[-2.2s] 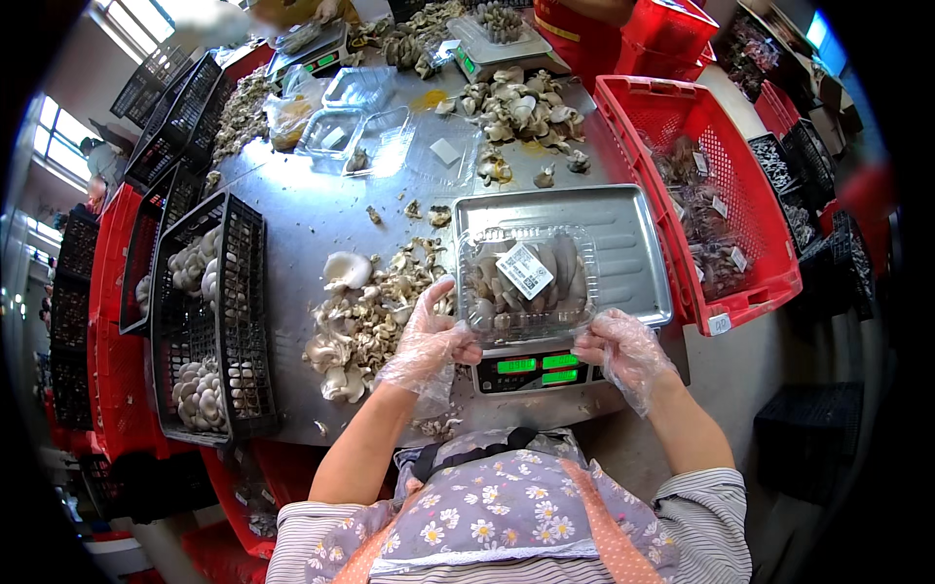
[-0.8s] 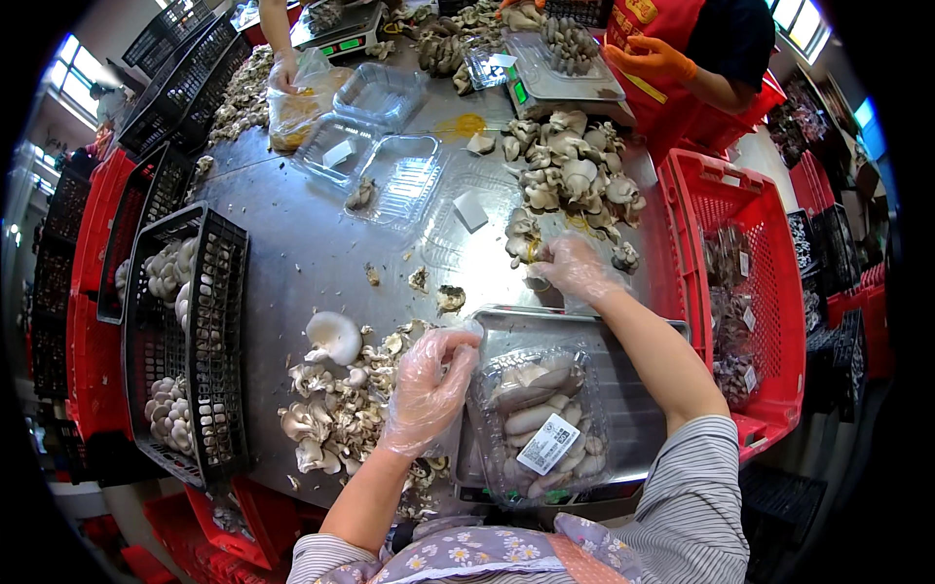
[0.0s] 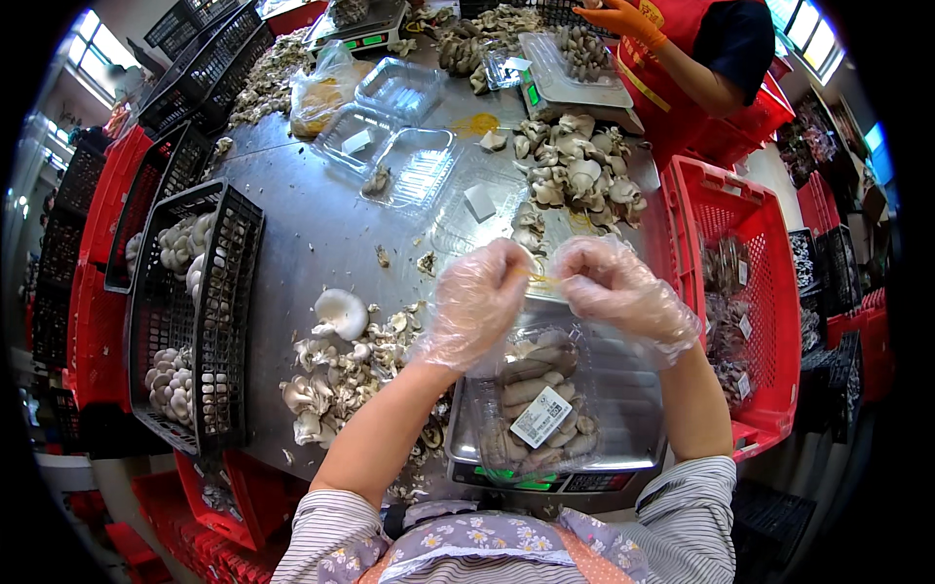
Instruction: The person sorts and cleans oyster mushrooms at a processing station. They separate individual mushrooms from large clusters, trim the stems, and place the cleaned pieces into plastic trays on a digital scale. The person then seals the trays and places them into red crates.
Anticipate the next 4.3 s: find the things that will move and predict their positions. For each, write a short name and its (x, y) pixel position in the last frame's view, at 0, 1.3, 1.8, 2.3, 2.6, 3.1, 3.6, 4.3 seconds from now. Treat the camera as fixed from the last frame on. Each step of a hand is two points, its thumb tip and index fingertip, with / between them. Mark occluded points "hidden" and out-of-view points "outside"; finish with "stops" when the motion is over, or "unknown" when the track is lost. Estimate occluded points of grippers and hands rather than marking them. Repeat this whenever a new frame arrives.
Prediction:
labeled clear clamshell filled with mushrooms: (538, 404) (550, 416) (734, 358) (746, 349) (728, 250) (727, 247) (699, 242) hidden
yellow rubber band: (541, 273) (571, 422) hidden hidden hidden hidden hidden hidden
left hand: (518, 270)/(511, 257) (490, 451)/(465, 379) (577, 456)/(599, 408) (542, 431)/(552, 414) (546, 439)/(555, 419) (540, 438)/(553, 419) (552, 441)/(564, 426) (495, 461)/(482, 474)
right hand: (563, 285)/(562, 285) (582, 442)/(595, 388) (749, 389)/(734, 368) (756, 354)/(750, 347) (737, 263)/(733, 267) (717, 250)/(717, 252) (685, 249)/(675, 252) (690, 233)/(685, 225)

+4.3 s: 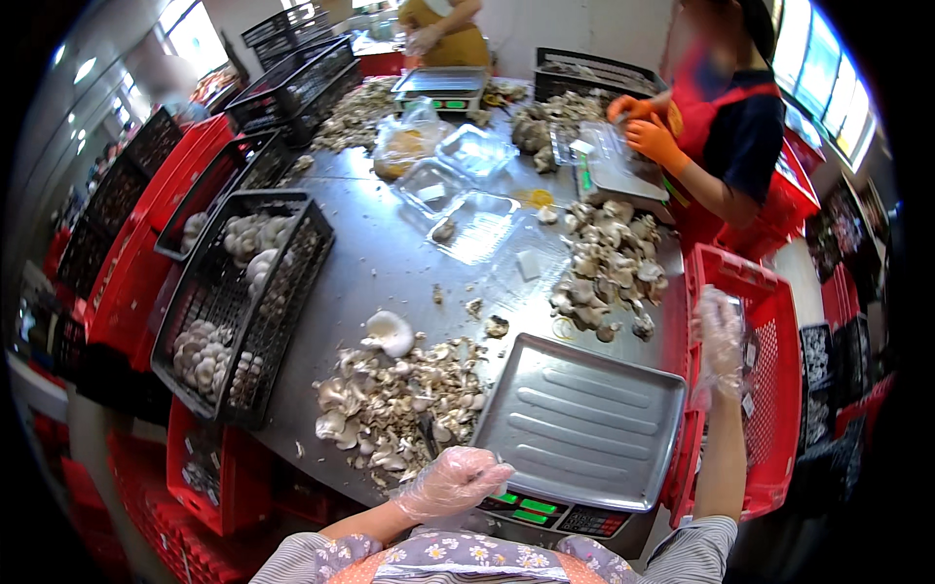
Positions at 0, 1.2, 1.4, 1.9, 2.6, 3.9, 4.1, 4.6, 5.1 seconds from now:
empty clear clamshell with white label: (523, 269) (578, 257) (581, 396) (614, 388) (593, 388) stops
large oyster mushroom cluster: (266, 273) (266, 273) (266, 273) (266, 273) (266, 273) (280, 284) (270, 281) (222, 271) (276, 323)
left hand: (507, 474)/(492, 487) (249, 353)/(240, 335) (253, 348)/(247, 332) (262, 347)/(261, 339) (198, 324)/(207, 318) (279, 272)/(294, 283) (263, 265)/(286, 267) (204, 270)/(218, 258) (235, 312)/(272, 295)
right hand: (699, 306)/(696, 300) (632, 336)/(631, 340) (630, 426)/(630, 429) (676, 467)/(653, 447) (494, 407)/(466, 396) (264, 281)/(260, 263) (247, 280)/(255, 253) (211, 262)/(211, 248) (320, 309)/(306, 314)

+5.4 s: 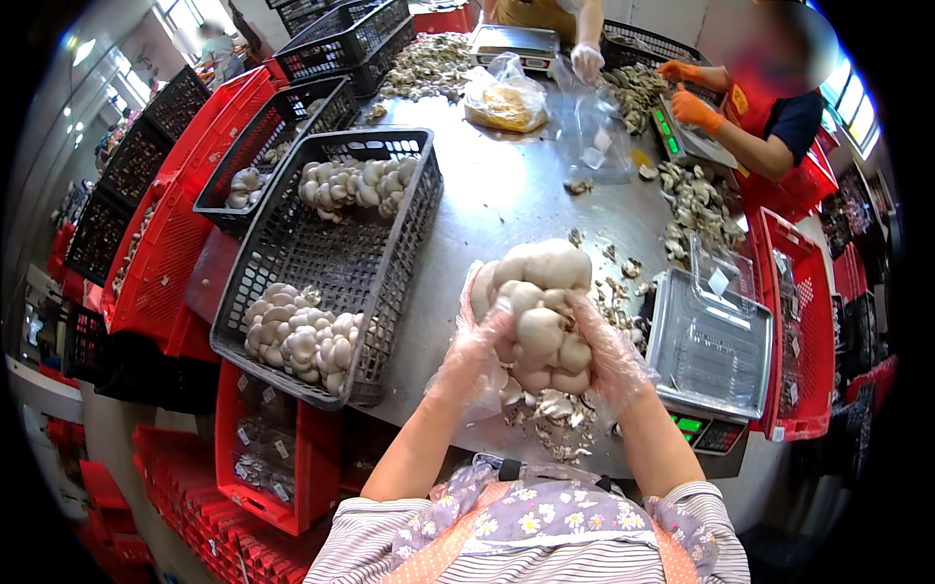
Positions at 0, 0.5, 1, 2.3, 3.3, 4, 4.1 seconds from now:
large oyster mushroom cluster: (535, 314) (481, 336) (474, 362) (502, 354) (515, 356) stops
black-handled scissors: (589, 370) (589, 370) (592, 367) (597, 396) (620, 392) stops
left hand: (506, 298)/(499, 265) (454, 360)/(468, 334) (477, 382)/(462, 353) (507, 371)/(516, 375) (510, 389)/(516, 353) (493, 377)/(510, 342) (531, 384)/(541, 365)
right hand: (581, 290)/(547, 301) (592, 385)/(609, 344) (596, 369)/(591, 359) (598, 423)/(597, 367) (606, 412)/(617, 365) (603, 419)/(615, 373) (592, 420)/(612, 367)

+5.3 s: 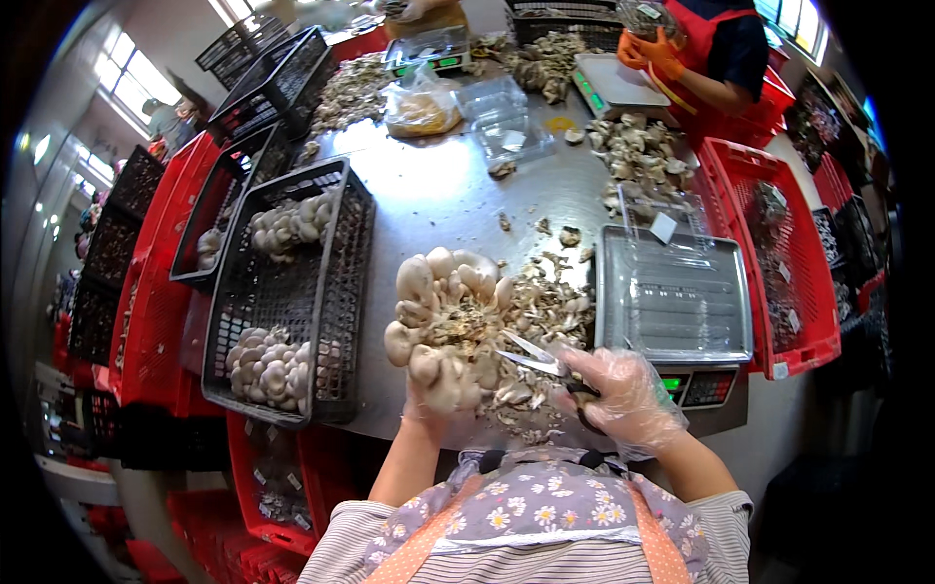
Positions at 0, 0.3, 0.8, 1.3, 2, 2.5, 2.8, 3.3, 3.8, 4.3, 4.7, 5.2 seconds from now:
large oyster mushroom cluster: (447, 328) (448, 331) (455, 320) (453, 318) (470, 322) (474, 329) (480, 325) (478, 329) (451, 320) (454, 319) (457, 325) (469, 328)
black-handled scissors: (557, 371) (545, 400) (535, 394) (528, 372) (545, 344) (546, 358) (544, 357) (541, 347) (537, 376) (528, 377) (540, 357) (546, 341)
left hand: (452, 352)/(461, 363) (458, 345)/(440, 325) (463, 333)/(411, 306) (464, 337)/(412, 310) (486, 342)/(478, 326) (465, 357)/(476, 351) (482, 357)/(487, 349) (470, 346)/(479, 334) (459, 352)/(460, 356) (477, 345)/(468, 343) (483, 347)/(481, 349) (503, 342)/(502, 357)
right hand: (559, 402)/(562, 355) (528, 426)/(532, 388) (510, 410)/(530, 379) (515, 391)/(539, 377) (536, 376)/(549, 325) (530, 384)/(535, 339) (532, 383)/(544, 338) (541, 364)/(548, 340) (532, 397)/(540, 364) (524, 397)/(540, 374) (548, 371)/(554, 336) (576, 352)/(551, 312)

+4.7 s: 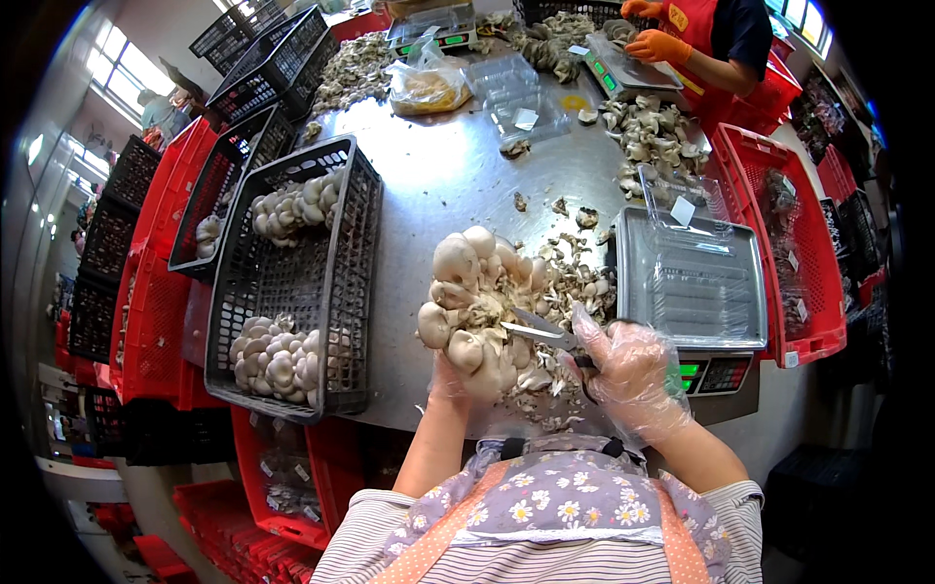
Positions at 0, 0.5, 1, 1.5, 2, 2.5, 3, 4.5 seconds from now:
large oyster mushroom cluster: (479, 310) (496, 314) (496, 314) (492, 306) (500, 310) (497, 305) (505, 313) (484, 307)
black-handled scissors: (567, 343) (573, 327) (582, 326) (572, 334) (577, 338) (562, 325) (566, 318) hidden
left hand: (506, 332)/(506, 336) (531, 328)/(534, 345) (499, 342)/(516, 338) (503, 345)/(512, 336) (487, 321)/(507, 310) (507, 331)/(517, 312) (476, 321)/(505, 315) (454, 290)/(437, 270)
right hand: (575, 358)/(582, 321) (602, 338)/(580, 296) (590, 343)/(583, 292) (571, 354)/(572, 318) (581, 358)/(585, 309) (571, 347)/(567, 303) (583, 335)/(579, 303) (500, 301)/(498, 276)

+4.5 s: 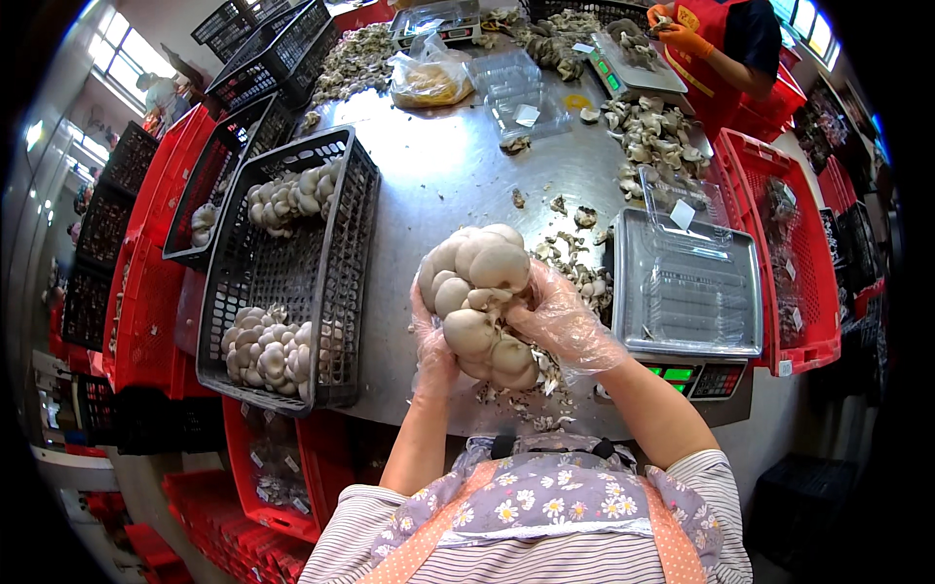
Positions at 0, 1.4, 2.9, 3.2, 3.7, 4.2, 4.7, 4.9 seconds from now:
large oyster mushroom cluster: (479, 304) (478, 281) (474, 277) (484, 288) (465, 289) (479, 288) (491, 293) (497, 300)
left hand: (449, 286)/(432, 265) (469, 289)/(441, 254) (458, 288)/(424, 272) (492, 301)/(465, 270) (435, 311)/(452, 292) (482, 301)/(477, 271) (477, 288)/(444, 264) (490, 292)/(465, 265)
right hand: (496, 299)/(494, 274) (515, 349)/(526, 291) (523, 362)/(550, 276) (590, 305)/(578, 244) (542, 348)/(535, 292) (511, 335)/(522, 292) (522, 324)/(532, 306) (532, 324)/(541, 312)

